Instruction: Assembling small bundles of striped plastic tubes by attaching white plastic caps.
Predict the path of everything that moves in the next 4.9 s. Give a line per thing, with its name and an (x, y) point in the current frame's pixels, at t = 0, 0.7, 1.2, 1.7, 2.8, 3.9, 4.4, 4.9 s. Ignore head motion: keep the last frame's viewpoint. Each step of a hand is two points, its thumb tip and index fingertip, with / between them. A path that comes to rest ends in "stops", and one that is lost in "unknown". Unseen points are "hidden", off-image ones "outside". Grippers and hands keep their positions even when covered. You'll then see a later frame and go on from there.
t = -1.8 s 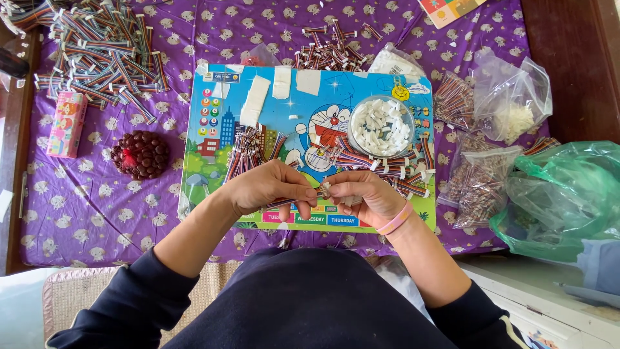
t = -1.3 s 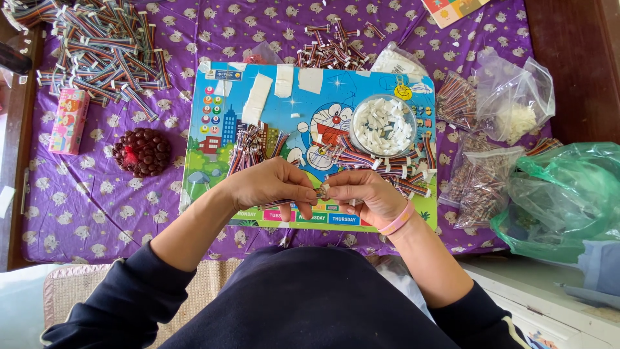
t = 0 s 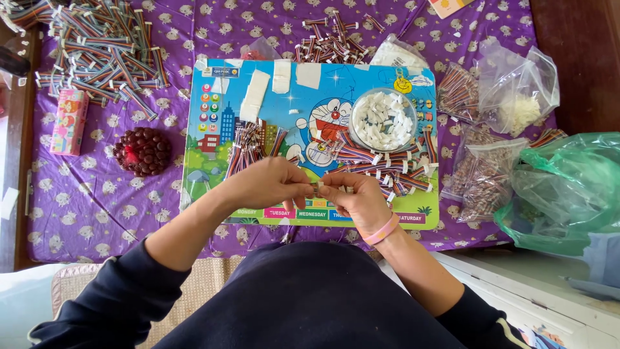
striped ribbon bundle with white cap: (308, 191) (356, 167) hidden hidden hidden hidden hidden hidden
striped ribbon bundle with white cap: hidden (294, 180) (294, 180) (295, 174) (307, 184) (303, 199) (297, 195) (290, 196)
left hand: (309, 188)/(315, 199) (284, 169)/(290, 172) (287, 179)/(288, 174) (272, 169)/(272, 168) (318, 169)/(326, 177) (319, 190)/(324, 198) (318, 192)/(322, 197) (312, 193)/(315, 198)
right hand: (319, 190)/(321, 184) (374, 160)/(374, 164) (320, 181)/(319, 179) (311, 176)/(313, 186) (332, 170)/(322, 176) (326, 179)/(317, 173) (325, 187)/(318, 179) (333, 185)/(324, 176)

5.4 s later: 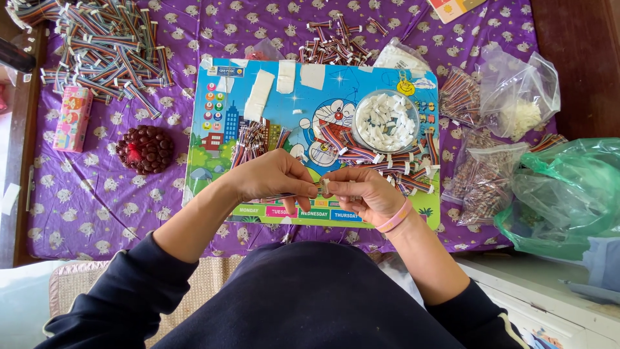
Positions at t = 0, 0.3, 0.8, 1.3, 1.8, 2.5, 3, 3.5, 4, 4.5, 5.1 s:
striped ribbon bundle with white cap: (293, 194) (298, 193) (300, 183) (305, 185) (306, 184) (307, 183) (308, 181) (331, 163) hidden hidden hidden
striped ribbon bundle with white cap: hidden hidden hidden hidden hidden hidden hidden (296, 179) (302, 179) (314, 163) (307, 163)
left hand: (316, 194)/(318, 196) (316, 191)/(319, 196) (309, 168)/(316, 182) (319, 174)/(319, 189) (312, 182)/(320, 197) (315, 184)/(317, 199) (316, 181)/(312, 189) (314, 148)/(313, 153) (297, 180)/(295, 177) (301, 157)/(301, 151) (309, 147)/(320, 148)
right hand: (332, 186)/(324, 179) (321, 194)/(322, 187) (324, 180)/(322, 176) (326, 183)/(324, 178) (327, 186)/(327, 180) (323, 189)/(323, 183) (322, 184)/(322, 180) (350, 165)/(351, 162) (340, 165)/(339, 178) (324, 178)/(321, 181) (315, 187)/(310, 188)

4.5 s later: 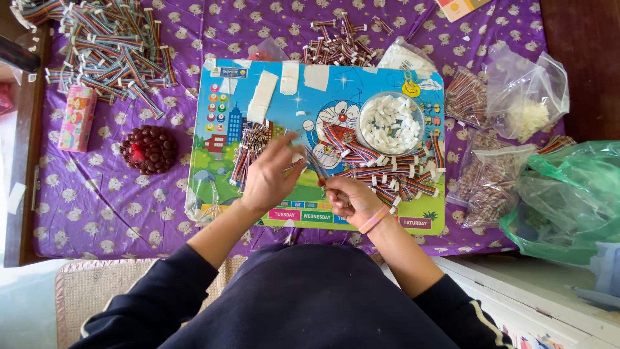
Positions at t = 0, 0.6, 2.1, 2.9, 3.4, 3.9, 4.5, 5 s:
striped ribbon bundle with white cap: (316, 167) (309, 168) (303, 191) (291, 202) (284, 201) stops
left hand: (303, 162)/(304, 155) (312, 152)/(323, 153) (317, 182)/(321, 190) (314, 198)/(318, 205) (312, 198)/(314, 203) stops
right hand: (326, 182)/(323, 185) (317, 191)/(312, 193) (327, 189)/(320, 179) (326, 187)/(319, 182) (331, 187)/(322, 180) (328, 188)/(320, 178) (326, 193)/(320, 184) (324, 195)/(318, 186)

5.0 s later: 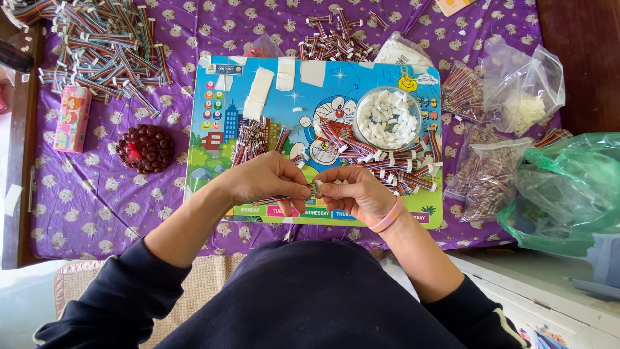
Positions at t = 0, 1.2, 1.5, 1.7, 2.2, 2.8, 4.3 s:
striped ribbon bundle with white cap: (283, 197) (295, 191) (302, 181) (304, 179) (309, 182) (306, 179) hidden
left hand: (309, 197)/(313, 198) (310, 187)/(312, 194) (307, 179)/(314, 192) (309, 178)/(317, 193) (310, 181)/(308, 198) (311, 182)/(311, 182) (319, 168)/(322, 170)
right hand: (322, 190)/(316, 181) (318, 186)/(317, 180) (321, 178)/(322, 172) (320, 179)/(322, 173) (316, 183)/(318, 178) (317, 183)/(320, 178) (313, 177)/(311, 180)

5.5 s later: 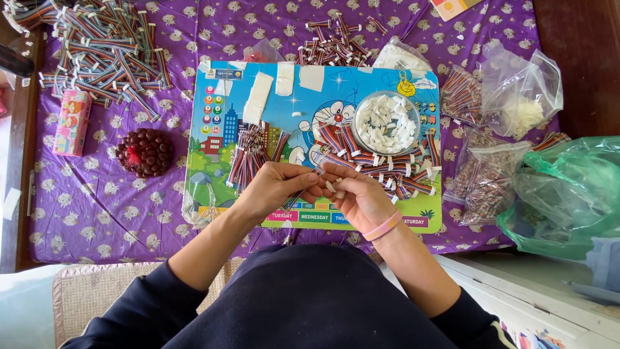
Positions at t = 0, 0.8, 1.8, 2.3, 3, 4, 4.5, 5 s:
striped ribbon bundle with white cap: (301, 190) (299, 206) (292, 206) (293, 203) (290, 201) (293, 203) (295, 201) (307, 191)
left hand: (320, 176)/(324, 180) (317, 196)/(322, 198) (316, 203)/(321, 207) (316, 201)/(320, 204) (314, 201)/(317, 206) (313, 201)/(316, 205) (315, 202)/(319, 204) (319, 191)/(323, 201)
right hand: (334, 184)/(324, 166) (325, 178)/(322, 174) (335, 194)/(326, 186) (334, 193)/(328, 183) (334, 194)/(326, 185) (330, 197)/(323, 188) (329, 196)/(326, 190) (324, 191)/(324, 185)

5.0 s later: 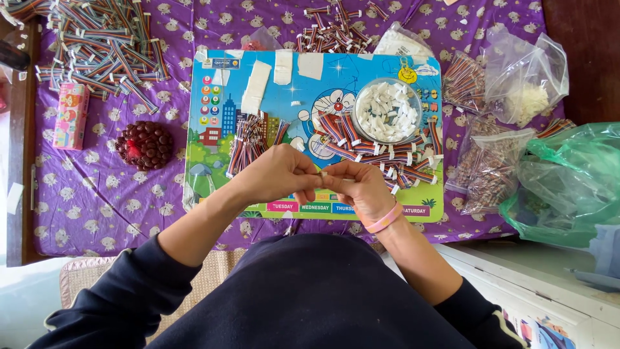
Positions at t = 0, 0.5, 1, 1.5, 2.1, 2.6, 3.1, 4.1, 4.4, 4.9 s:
striped ribbon bundle with white cap: (305, 180) (307, 175) (315, 171) (362, 156) hidden hidden hidden hidden hidden hidden
striped ribbon bundle with white cap: hidden hidden hidden hidden (286, 132) (305, 143) (307, 152) (297, 167) (300, 186) (297, 193)
left hand: (317, 180)/(321, 190) (307, 172)/(310, 186) (322, 163)/(323, 180) (273, 144)/(268, 145) (284, 145)/(283, 147) (308, 161)/(315, 161) (315, 149)/(318, 151) (310, 155)/(313, 160) (315, 179)/(321, 183) (314, 184)/(320, 187)
right hand: (323, 181)/(323, 174) (321, 179)/(322, 172) (328, 168)/(328, 165) (382, 142)/(381, 144) (331, 161)/(327, 162) (307, 164)/(304, 163) (305, 175)/(307, 183) (336, 157)/(318, 143) (331, 170)/(320, 159) (321, 176)/(316, 175)

